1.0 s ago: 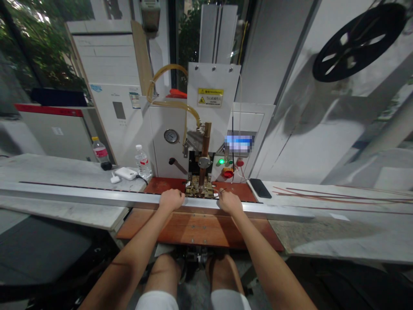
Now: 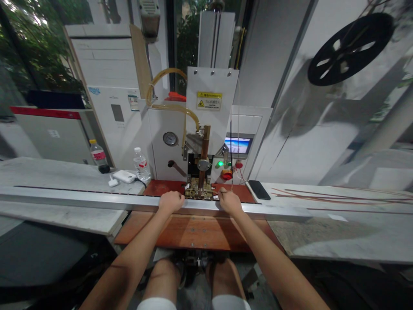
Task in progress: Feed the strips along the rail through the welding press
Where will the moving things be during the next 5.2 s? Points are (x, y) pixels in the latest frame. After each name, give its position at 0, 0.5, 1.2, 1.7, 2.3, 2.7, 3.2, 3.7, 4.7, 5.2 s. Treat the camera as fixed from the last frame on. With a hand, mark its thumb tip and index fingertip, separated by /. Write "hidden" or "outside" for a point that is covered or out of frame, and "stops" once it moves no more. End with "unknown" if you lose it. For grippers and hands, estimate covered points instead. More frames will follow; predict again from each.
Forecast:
left hand: (182, 196)/(179, 200) (182, 196)/(178, 200) (182, 196)/(179, 201) (182, 196)/(179, 201) (174, 190)/(172, 195) (171, 195)/(169, 199) stops
right hand: (220, 192)/(221, 194) (212, 192)/(213, 193) (209, 195)/(211, 196) stops

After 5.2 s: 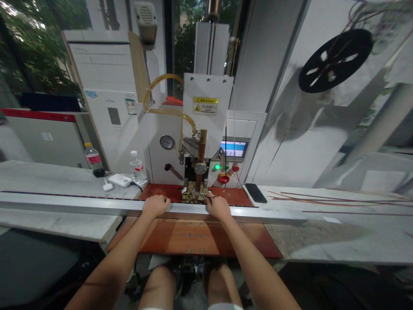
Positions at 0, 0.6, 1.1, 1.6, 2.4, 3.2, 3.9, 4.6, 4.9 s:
right hand: (207, 199)/(209, 200) (207, 199)/(209, 201) (208, 200)/(209, 201) (208, 201)/(210, 202) (210, 201)/(211, 202) (212, 202)/(213, 201) (214, 202)/(216, 201) stops

